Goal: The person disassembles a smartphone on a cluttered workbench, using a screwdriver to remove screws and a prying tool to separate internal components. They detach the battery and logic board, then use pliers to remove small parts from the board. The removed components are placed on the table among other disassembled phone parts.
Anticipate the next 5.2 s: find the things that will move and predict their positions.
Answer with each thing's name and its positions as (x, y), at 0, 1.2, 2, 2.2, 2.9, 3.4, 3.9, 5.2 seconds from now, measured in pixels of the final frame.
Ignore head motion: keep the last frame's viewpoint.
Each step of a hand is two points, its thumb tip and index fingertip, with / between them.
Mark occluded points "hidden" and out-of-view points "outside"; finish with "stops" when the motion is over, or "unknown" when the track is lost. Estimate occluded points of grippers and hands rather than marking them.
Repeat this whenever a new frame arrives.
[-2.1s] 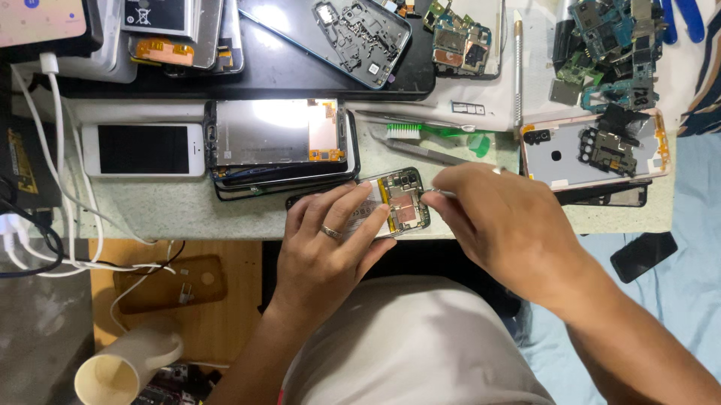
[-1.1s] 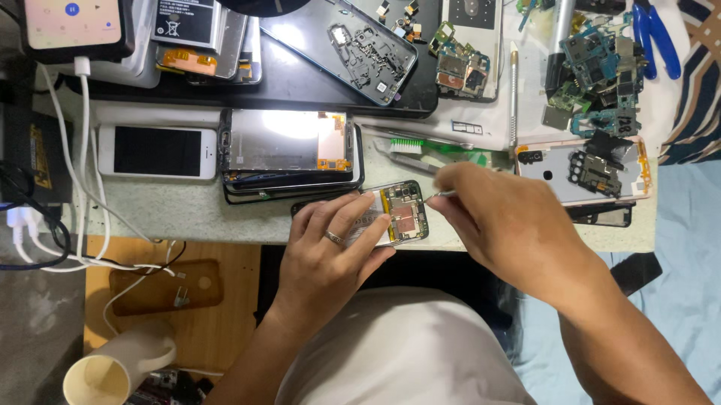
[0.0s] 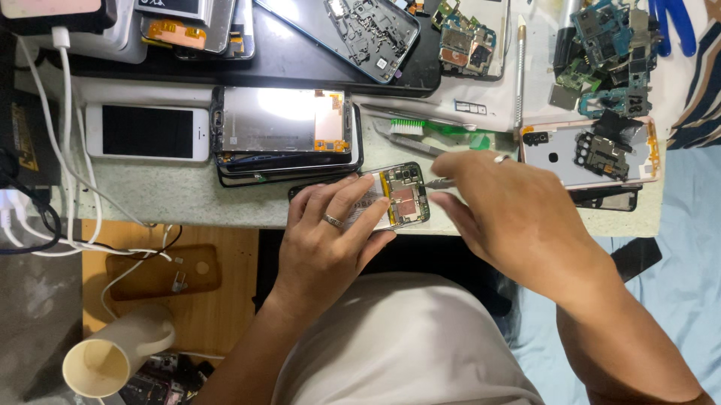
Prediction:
silver screwdriver with red cap: (444, 182) (530, 199) (420, 161) (397, 156) (396, 151) (561, 141) (540, 65) (540, 65)
curved metal tweezers: (419, 145) (419, 145) (419, 145) (419, 145) (419, 145) (419, 145) (436, 146) (460, 223)
left hand: (390, 237)/(383, 202) (387, 132)/(383, 140) (389, 239)/(365, 195) (384, 240)/(363, 197) (386, 243)/(365, 200) (387, 242)/(364, 200) (388, 243)/(365, 201) (395, 242)/(370, 204)
right hand: (435, 197)/(445, 171) (501, 205)/(551, 186) (439, 178)/(441, 171) (416, 173)/(416, 162) (422, 172)/(412, 155) (532, 132)/(531, 124) (481, 136)/(484, 127) (465, 238)/(470, 224)

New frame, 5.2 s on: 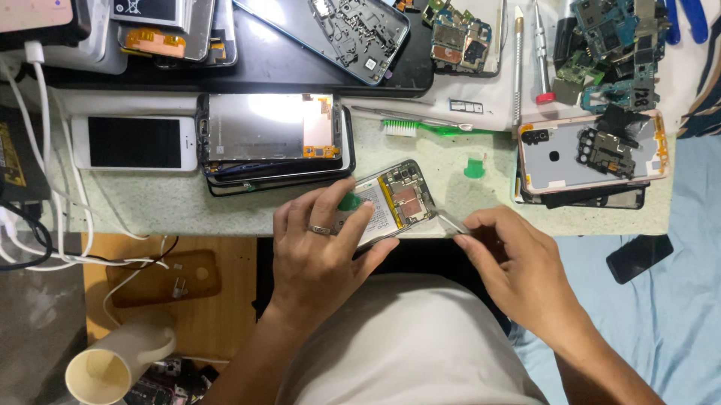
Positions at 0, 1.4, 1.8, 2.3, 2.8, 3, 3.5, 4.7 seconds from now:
curved metal tweezers: (457, 226) (468, 239) (466, 238) (464, 243) (464, 241) (458, 241) (463, 247) (462, 220)
left hand: (393, 245)/(366, 207) (397, 245)/(364, 211) (398, 246)/(364, 210) (399, 244)/(364, 211) (395, 244)/(370, 209) (408, 241)/(400, 207) (412, 227)/(409, 226) (398, 239)/(398, 218)
right hand: (465, 240)/(471, 225) (474, 253)/(481, 246) (481, 255)/(477, 245) (474, 257)/(467, 247) (477, 255)/(471, 247) (475, 252)/(475, 243) (484, 256)/(482, 246) (447, 239)/(443, 211)

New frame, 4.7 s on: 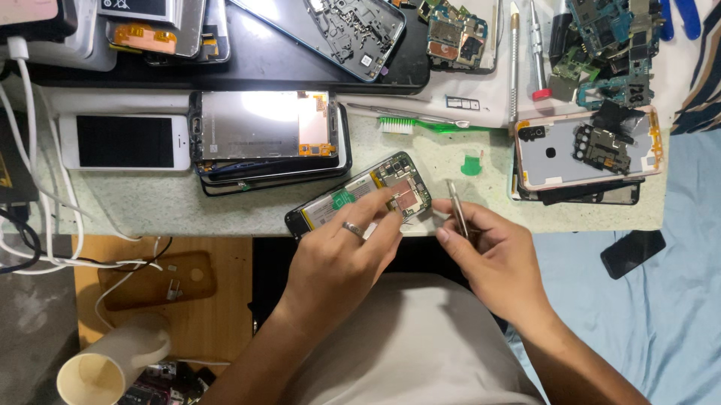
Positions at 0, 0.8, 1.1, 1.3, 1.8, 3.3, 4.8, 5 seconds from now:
opened smartphone chassis with white battery: (357, 202) (359, 201) (359, 201) (360, 201) (357, 201) (360, 210) (264, 123) (255, 123)
logic board with copper shielding: (403, 188) (403, 188) (403, 188) (403, 188) (403, 188) (443, 180) (418, 179) (410, 177)
curved metal tweezers: (458, 214) (470, 221) (464, 222) (464, 220) (464, 220) (478, 207) (482, 200) (479, 195)
green plastic pull tab: (342, 199) (342, 199) (342, 199) (342, 199) (342, 199) (350, 198) (241, 99) (238, 98)
left hand: (394, 234)/(393, 213) (398, 232)/(393, 212) (399, 234)/(394, 212) (397, 234)/(393, 214) (397, 236)/(392, 217) (370, 258)/(357, 205) (256, 171)/(253, 129) (336, 195)/(337, 184)
right hand: (443, 234)/(439, 205) (473, 241)/(488, 227) (468, 240)/(478, 229) (469, 239)/(478, 229) (475, 239)/(477, 230) (447, 202)/(458, 185) (446, 200)/(434, 190) (442, 194)/(431, 186)

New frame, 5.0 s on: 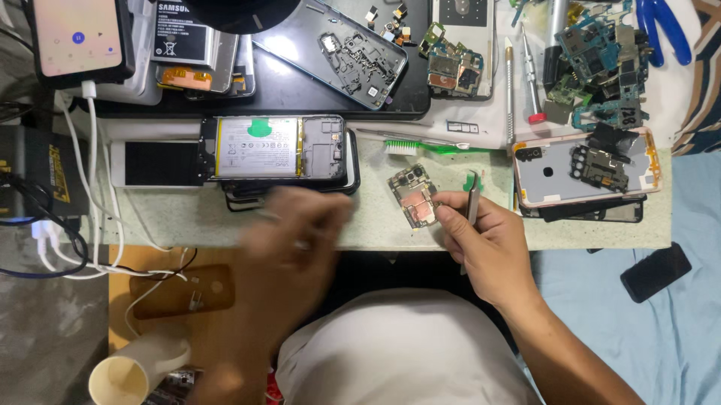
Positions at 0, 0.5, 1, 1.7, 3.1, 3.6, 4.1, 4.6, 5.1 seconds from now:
curved metal tweezers: (472, 210) (468, 201) hidden hidden (456, 205) stops
left hand: (341, 210)/(342, 201) (400, 209)/(406, 184) (392, 207)/(394, 181) (409, 202)/(404, 181) (413, 207)/(416, 186) (412, 208)/(418, 190) (412, 208)/(416, 190) (410, 204)/(410, 190) (414, 197)/(407, 156)
right hand: (443, 212)/(433, 205) (442, 205)/(433, 191) (440, 208)/(432, 182) (419, 196)/(428, 182) (430, 199)/(438, 186) (434, 205)/(438, 189) (429, 204)/(437, 192) (455, 147)/(458, 137) outside

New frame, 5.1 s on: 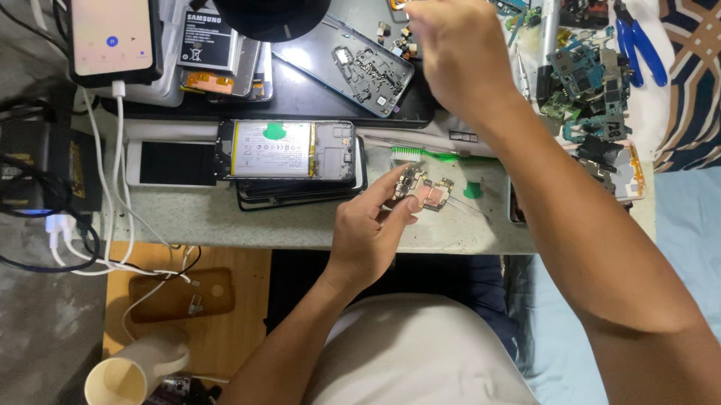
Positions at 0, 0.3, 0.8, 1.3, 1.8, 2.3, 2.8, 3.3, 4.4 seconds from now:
logic board with copper shielding: (424, 189) (421, 186) (413, 187) (412, 188) (409, 183) (423, 184) (410, 185) (410, 191) (423, 207)
right hand: (421, 26)/(413, 22) (452, 139)/(446, 134) (426, 190)/(430, 174) (423, 186)/(427, 176) (421, 169)/(421, 159) (423, 35)/(418, 31) (426, 195)/(424, 177) (422, 194)/(423, 181) (416, 29)/(409, 23)

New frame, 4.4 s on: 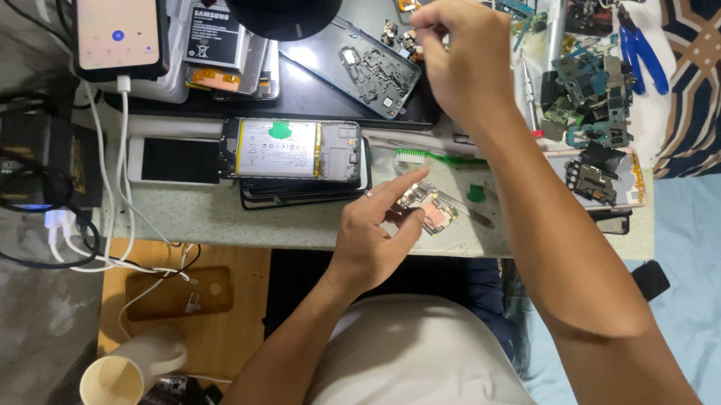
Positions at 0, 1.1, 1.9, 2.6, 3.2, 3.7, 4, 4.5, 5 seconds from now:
logic board with copper shielding: (427, 207) (416, 195) (408, 202) (428, 187) (425, 182) (434, 179) (430, 181) (430, 185) (422, 208)
left hand: (420, 213)/(423, 168) (414, 212)/(410, 189) (415, 211)/(409, 188) (412, 198)/(408, 167) (406, 197)/(398, 162) (414, 212)/(406, 161) (416, 214)/(406, 160) (414, 214)/(403, 167) (418, 210)/(419, 185)
right hand: (423, 28)/(417, 22) (417, 198)/(424, 187) (410, 203)/(418, 194) (436, 49)/(434, 46) (436, 206)/(466, 164) (455, 200)/(446, 187) (457, 195)/(434, 193) (455, 200)/(432, 198) (439, 211)/(434, 202)

